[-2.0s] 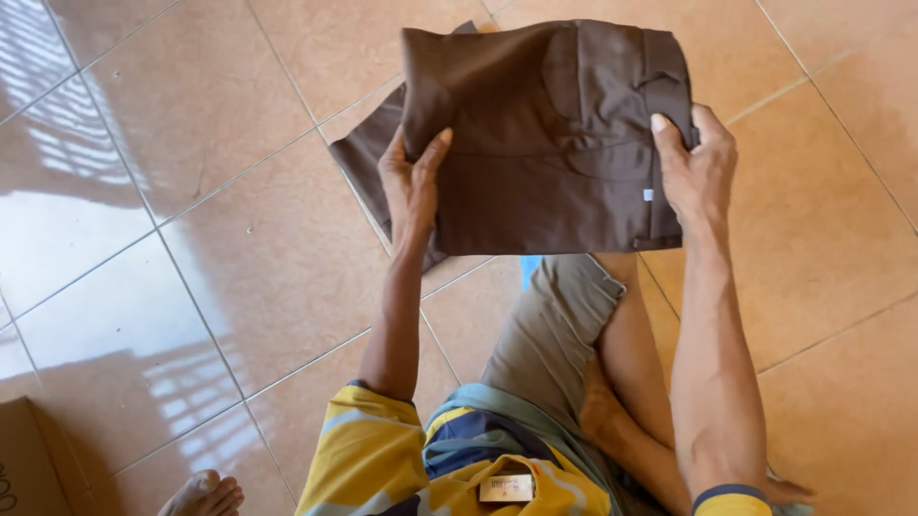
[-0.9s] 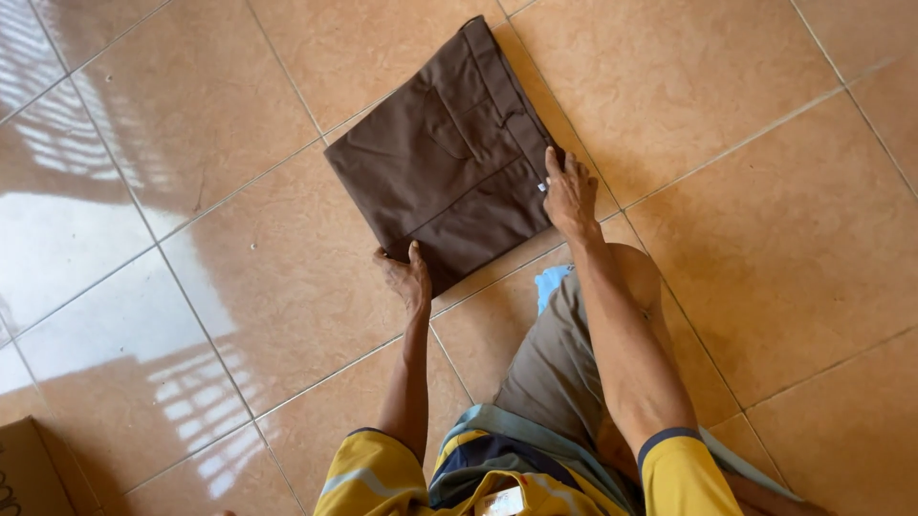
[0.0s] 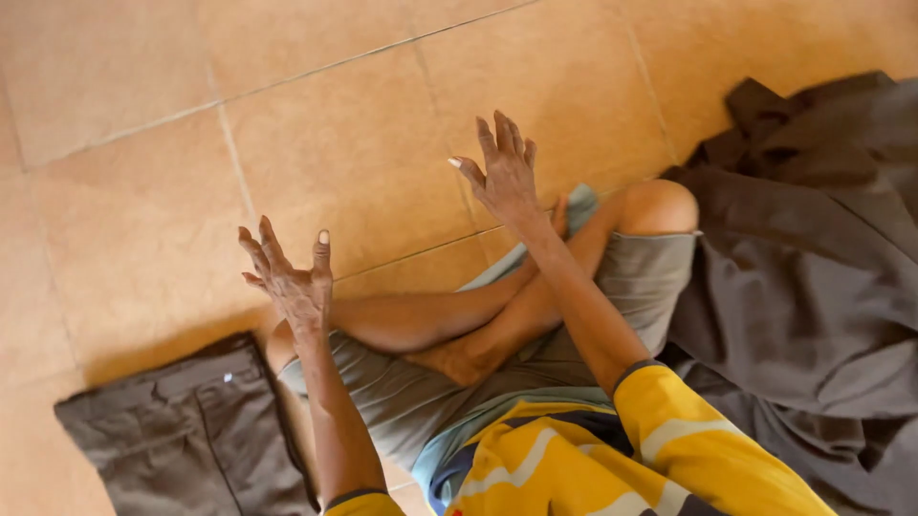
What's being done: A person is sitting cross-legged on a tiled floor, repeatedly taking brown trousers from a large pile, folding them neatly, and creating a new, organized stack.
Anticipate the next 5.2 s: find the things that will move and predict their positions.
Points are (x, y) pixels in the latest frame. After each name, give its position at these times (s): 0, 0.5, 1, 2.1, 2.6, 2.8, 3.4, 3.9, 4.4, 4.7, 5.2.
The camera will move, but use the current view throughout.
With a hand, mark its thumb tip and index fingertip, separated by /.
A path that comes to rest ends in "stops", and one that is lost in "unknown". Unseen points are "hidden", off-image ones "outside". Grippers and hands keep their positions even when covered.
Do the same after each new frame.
brown trousers: (803, 244) (803, 244) (803, 244) (724, 197) (564, 144) (527, 103) (381, 244) (356, 203) (298, 256) (303, 241) (405, 206)
left hand: (326, 236)/(263, 222) (630, 142)/(595, 76) (831, 280)/(825, 183) (683, 196)/(690, 146) (539, 130)/(515, 109) (471, 82)/(438, 67) (314, 286)/(270, 311) (388, 250)/(340, 230) (252, 295)/(216, 300) (342, 247)/(287, 250) (365, 252)/(360, 245)
right hand: (453, 161)/(477, 122) (688, 166)/(747, 133) (742, 333)/(871, 294) (669, 288)/(814, 261) (630, 192)/(633, 190) (605, 146)/(606, 155) (449, 253)/(447, 180) (433, 192)/(422, 165) (413, 266)/(415, 213) (393, 257)/(415, 215) (418, 225)/(433, 215)

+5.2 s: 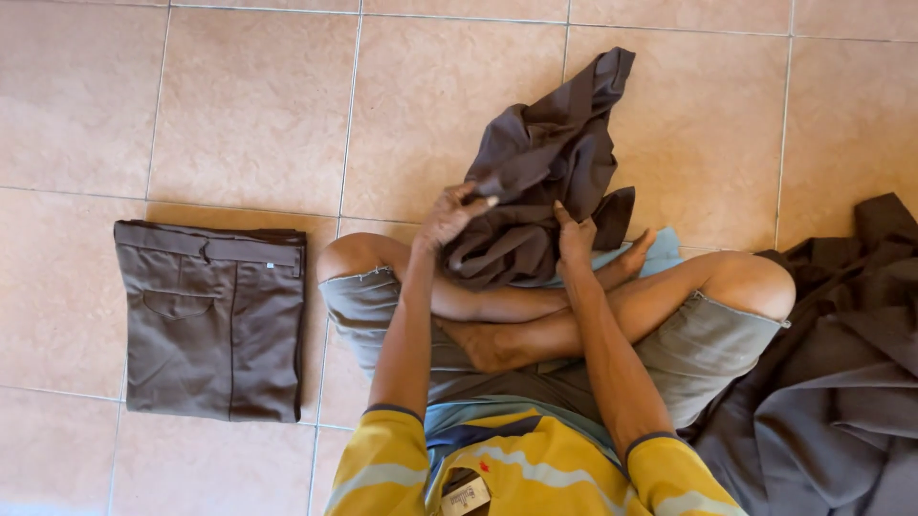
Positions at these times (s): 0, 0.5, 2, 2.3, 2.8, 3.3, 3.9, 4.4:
brown trousers: (545, 172) (511, 155) (473, 158) (467, 182) (472, 191) (478, 183) (467, 193) (463, 187)
left hand: (492, 196)/(491, 187) (545, 218)/(501, 163) (509, 249)/(500, 228) (544, 169)/(529, 127) (524, 215)/(487, 175) (542, 222)/(531, 157) (434, 177)/(436, 176) (407, 166)/(415, 172)
right hand: (553, 197)/(567, 195) (571, 195)/(588, 213) (510, 224)/(535, 195) (510, 266)/(529, 244) (558, 202)/(578, 192) (550, 210)/(553, 187) (568, 210)/(570, 192) (561, 258)/(570, 248)

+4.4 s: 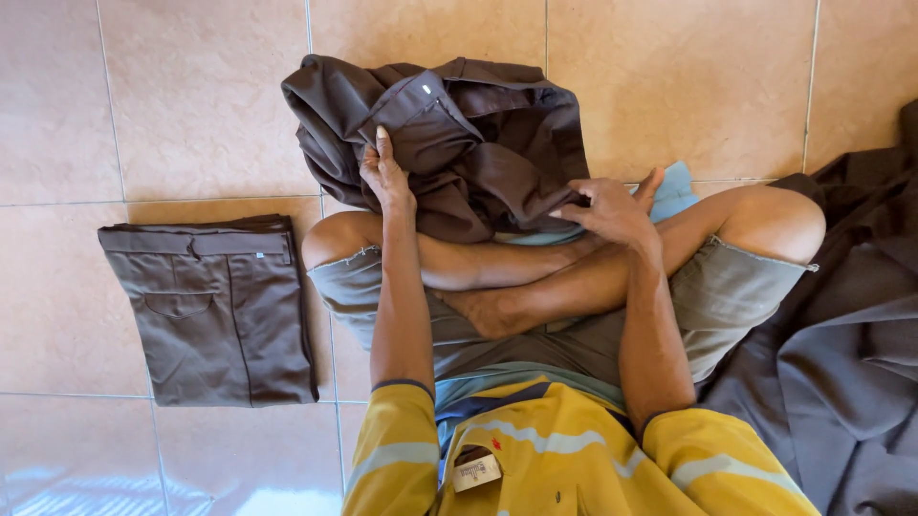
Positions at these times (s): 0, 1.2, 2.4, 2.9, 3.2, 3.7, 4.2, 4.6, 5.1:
brown trousers: (445, 148) (432, 136) (541, 52) (561, 72) (560, 80) (568, 91) (554, 96) (569, 101) (571, 107)
left hand: (382, 131)/(392, 136) (529, 114)/(528, 105) (291, 79)/(250, 83) (292, 141)/(264, 146) (296, 153)/(274, 160) (299, 160)/(284, 166) (299, 160)/(293, 168) (297, 158)/(281, 170) (297, 158)/(282, 170)
right hand: (558, 214)/(568, 201) (418, 218)/(420, 219) (658, 128)/(673, 112) (660, 133)/(663, 131) (608, 146)/(624, 116) (623, 131)/(640, 120) (598, 83)/(590, 73) (598, 164)/(600, 157) (595, 171)/(602, 171)

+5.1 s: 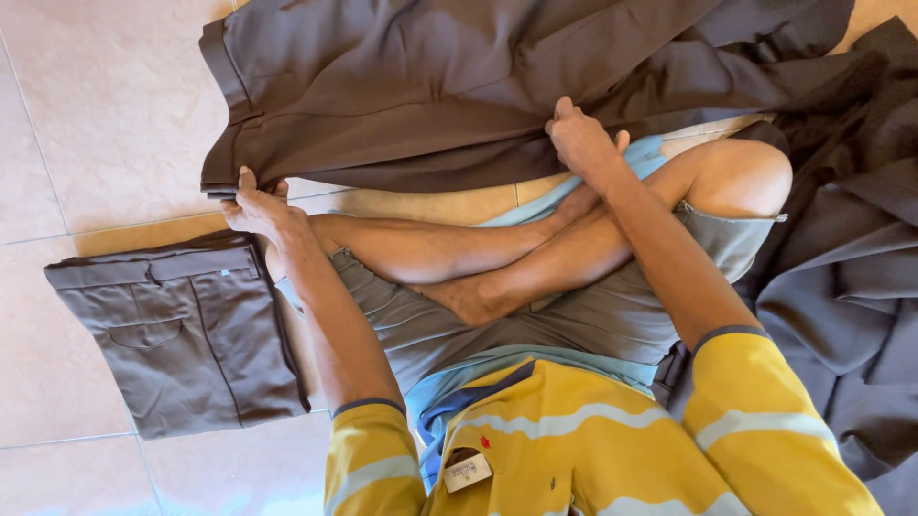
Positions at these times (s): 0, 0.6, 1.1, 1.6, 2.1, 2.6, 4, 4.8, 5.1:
brown trousers: (524, 79) (519, 70) (529, 60) (529, 52) (507, 31) (493, 40) (373, 16) (403, 77) (384, 66)
left hand: (243, 168)/(230, 183) (243, 177)/(230, 187) (242, 179)/(232, 186) (268, 163)/(259, 164) (226, 48)/(209, 54) (218, 161)/(215, 172) (167, 103)/(131, 47) (384, 172)/(358, 134) (372, 149)/(342, 120)
right hand: (558, 142)/(565, 141) (591, 132)/(587, 119) (604, 77)/(592, 72) (644, 51)/(627, 43) (662, 8)/outside (554, 96)/(547, 97) (643, 18)/outside (551, 124)/(558, 104) (585, 89)/(611, 57)

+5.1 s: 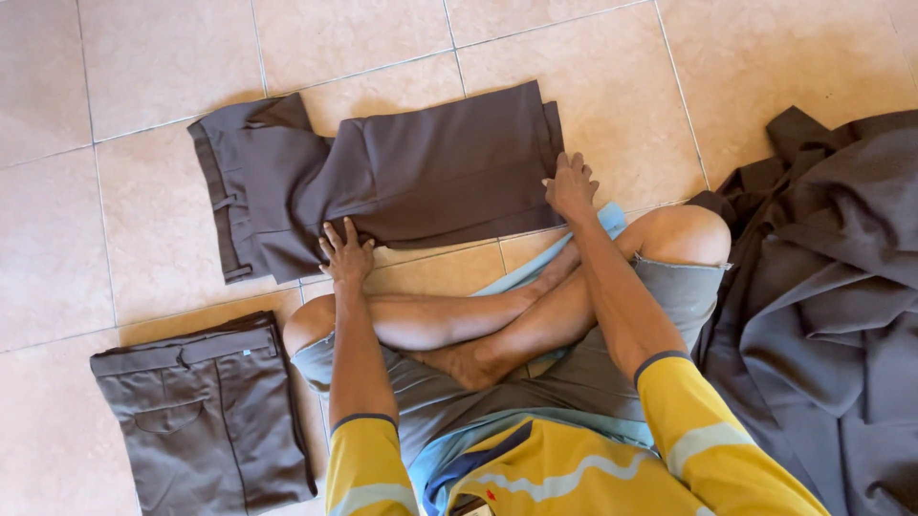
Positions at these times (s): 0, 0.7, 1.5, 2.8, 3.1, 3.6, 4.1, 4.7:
brown trousers: (380, 175) (373, 172) (371, 178) (346, 177) (343, 182) (395, 163) (394, 159) (347, 166)
left hand: (372, 240)/(348, 219) (395, 245)/(397, 234) (397, 241)/(398, 239) (423, 250)/(408, 213) (425, 254)/(407, 217) (424, 252)/(411, 222) stops
right hand: (546, 180)/(563, 155) (537, 174)/(551, 175) (556, 167)/(565, 169) (499, 160)/(497, 151) (503, 166)/(525, 158) (585, 152)/(615, 137) (581, 155)/(583, 153) (461, 157)/(460, 145)

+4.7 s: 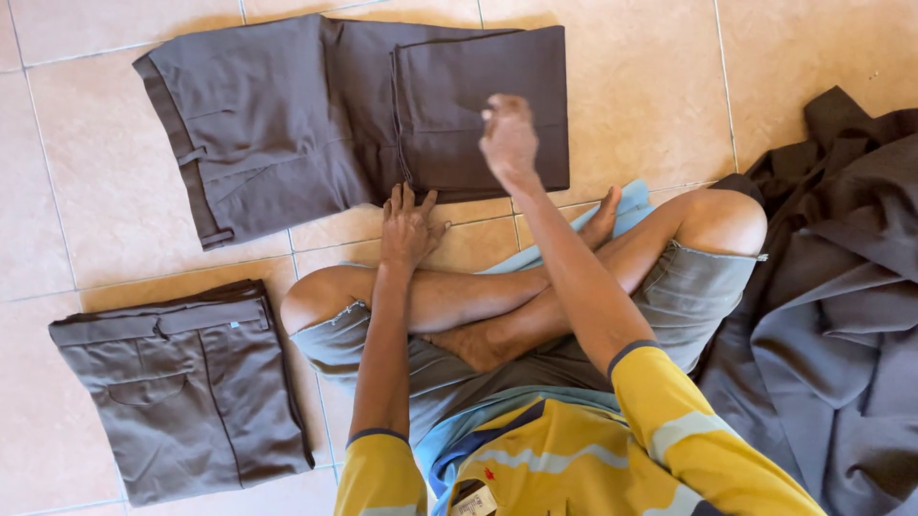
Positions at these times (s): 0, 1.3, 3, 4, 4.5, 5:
brown trousers: (359, 122) (424, 122) (395, 131) (456, 134) (454, 133) (463, 139)
left hand: (445, 227)/(434, 195) (448, 172)/(439, 170) (473, 224)/(469, 216) (418, 178)/(393, 157) (417, 177)/(392, 155) (407, 183)/(384, 181)
right hand: (491, 121)/(491, 107) (612, 112)/(641, 119) (352, 140)/(358, 128) (438, 203)/(427, 167) (523, 124)/(555, 93) (508, 157)/(531, 120)

